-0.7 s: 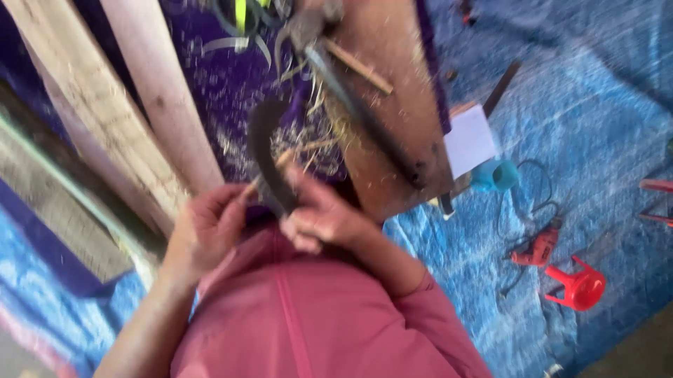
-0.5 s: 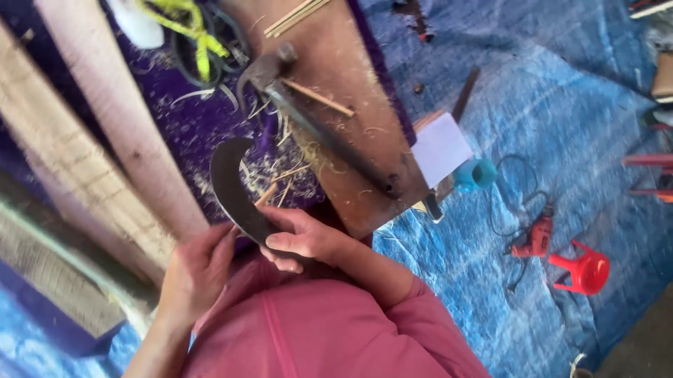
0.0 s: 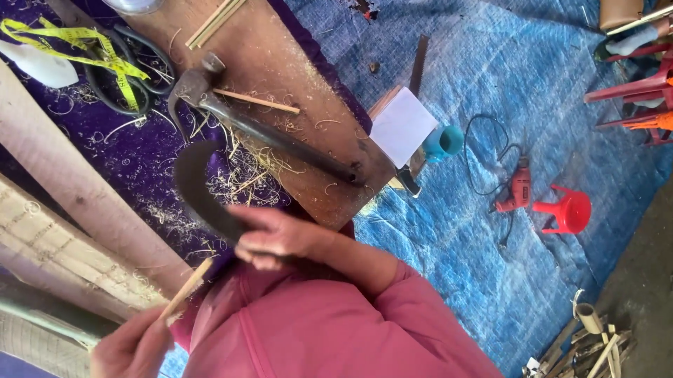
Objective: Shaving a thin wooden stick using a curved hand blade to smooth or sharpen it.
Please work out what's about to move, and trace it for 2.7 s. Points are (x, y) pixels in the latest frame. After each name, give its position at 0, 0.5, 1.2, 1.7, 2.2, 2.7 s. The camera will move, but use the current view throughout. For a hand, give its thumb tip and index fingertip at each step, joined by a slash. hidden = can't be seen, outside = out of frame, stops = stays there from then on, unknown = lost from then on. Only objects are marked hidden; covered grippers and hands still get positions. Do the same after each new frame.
curved dark hand blade: (206, 210) (184, 247) (223, 201) (214, 220) (211, 222) (197, 247)
thin wooden stick: (185, 291) (213, 231) (218, 234) (220, 241) (214, 252) (218, 240)
left hand: (168, 325)/(178, 307) (207, 259)/(220, 275) (198, 268)/(212, 251) (201, 270)/(225, 257) (194, 283)/(214, 282) (204, 269)/(221, 267)
right hand: (241, 244)/(214, 221) (229, 275)/(197, 228) (256, 234)/(231, 199) (252, 253)/(224, 220) (250, 260)/(222, 236) (239, 274)/(208, 242)

